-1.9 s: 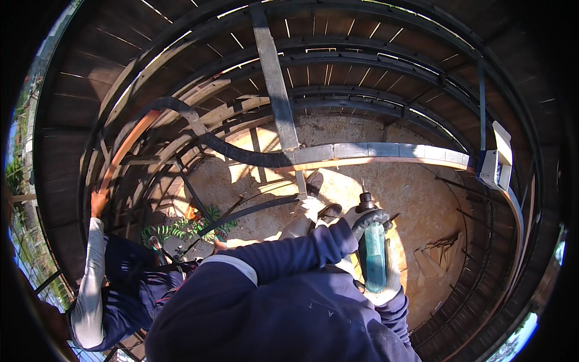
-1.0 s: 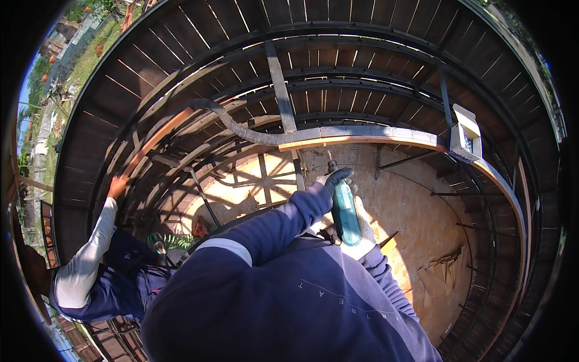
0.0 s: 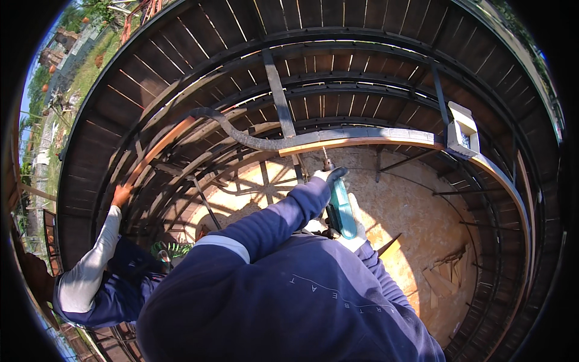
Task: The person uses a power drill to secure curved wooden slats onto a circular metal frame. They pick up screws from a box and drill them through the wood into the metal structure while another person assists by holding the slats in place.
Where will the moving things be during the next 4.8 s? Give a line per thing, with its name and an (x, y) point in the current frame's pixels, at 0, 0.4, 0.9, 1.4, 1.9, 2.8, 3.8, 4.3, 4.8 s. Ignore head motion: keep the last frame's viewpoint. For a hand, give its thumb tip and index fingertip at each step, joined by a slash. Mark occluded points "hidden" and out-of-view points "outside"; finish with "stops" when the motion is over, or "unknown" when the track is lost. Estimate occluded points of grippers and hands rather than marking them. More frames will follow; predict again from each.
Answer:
teal power drill: (341, 207) (340, 207) (338, 209) (342, 209) (349, 211) (355, 216) (452, 238) (476, 227) (479, 215)
left hand: (344, 170)/(343, 172) (344, 170)/(342, 172) (343, 172)/(341, 179) (344, 176)/(346, 178) (346, 176)/(347, 178) (358, 186)/(357, 186) (466, 140)/(464, 136) (453, 140)/(450, 134) (461, 142)/(462, 135)
right hand: (351, 210)/(336, 210) (338, 220)/(330, 212) (332, 226)/(330, 214) (336, 229)/(336, 215) (356, 216)/(354, 205) (374, 218)/(363, 213) (441, 259)/(454, 241) (467, 247)/(475, 234) (472, 237)/(477, 219)

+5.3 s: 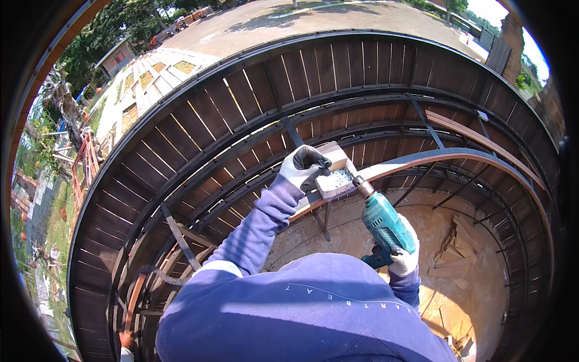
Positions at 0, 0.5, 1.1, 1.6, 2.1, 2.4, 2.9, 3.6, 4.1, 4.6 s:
teal power drill: (386, 224) (342, 229) (265, 277) (277, 296) (275, 304) (263, 309) (266, 308) (273, 301) (275, 295) (258, 302)
small metal screw: hidden hidden hidden hidden hidden (222, 267) (224, 266) (237, 263) (233, 262) (225, 267)
left hand: (322, 164)/(322, 160) (278, 286)/(283, 281) (236, 337)/(243, 327) (226, 341)/(236, 334) (212, 288)/(217, 281) (210, 261)/(217, 255) (215, 264)/(225, 259) (240, 264)/(244, 261) (235, 262)/(239, 259) (245, 288)/(256, 284)
right hand: (395, 249)/(395, 215) (358, 250)/(352, 218) (281, 300)/(275, 266) (284, 323)/(289, 288) (280, 334)/(289, 295) (270, 336)/(277, 299) (274, 335)/(280, 300) (287, 301)/(280, 296) (289, 292)/(283, 296) (264, 314)/(257, 299)

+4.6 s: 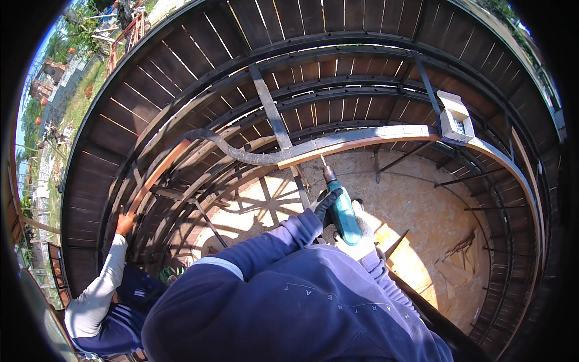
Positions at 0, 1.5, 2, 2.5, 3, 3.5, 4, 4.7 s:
teal power drill: (343, 211) (342, 217) (342, 217) (341, 216) (341, 217) (340, 221) (349, 221) (351, 219)
small metal screw: (321, 157) (321, 161) (322, 161) (320, 161) (320, 162) (319, 164) (325, 169) (326, 172)
left hand: (333, 190)/(341, 190) (342, 192)/(346, 191) (343, 193)/(346, 192) (341, 193)/(347, 192) (341, 193)/(346, 191) (340, 195)/(347, 194) (346, 194)/(350, 189) (347, 190)/(349, 187)
right hand: (356, 226)/(344, 208) (343, 230)/(347, 221) (341, 224)/(345, 213) (339, 224)/(344, 215) (342, 227)/(347, 216) (342, 229)/(345, 222) (358, 235)/(358, 228) (359, 237)/(360, 225)

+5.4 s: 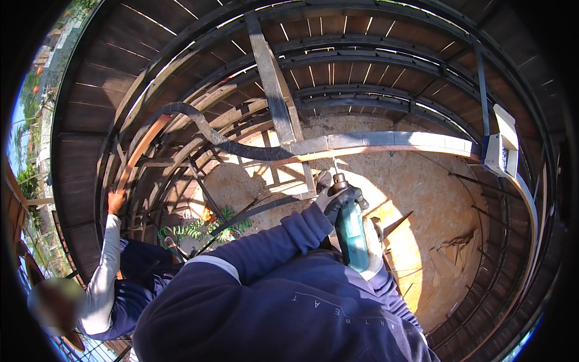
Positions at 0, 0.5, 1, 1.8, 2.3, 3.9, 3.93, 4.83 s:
teal power drill: (351, 231) (350, 232) (365, 236) (409, 257) (416, 260) (493, 253) (494, 253) (405, 229)
small metal screw: (334, 159) (333, 159) (332, 160) (354, 173) hidden hidden hidden hidden
left hand: (354, 194)/(356, 193) (356, 192)/(358, 194) (327, 162)/(344, 162) (352, 185)/(361, 185) (318, 164)/(316, 129) (505, 148)/(502, 139) (506, 145)/(504, 138) (338, 166)/(342, 158)
right hand: (348, 241)/(354, 223) (346, 243)/(349, 224) (355, 271)/(374, 232) (386, 277)/(413, 257) (404, 293)/(419, 262) (480, 280)/(493, 253) (481, 279)/(494, 251) (412, 255)/(416, 219)

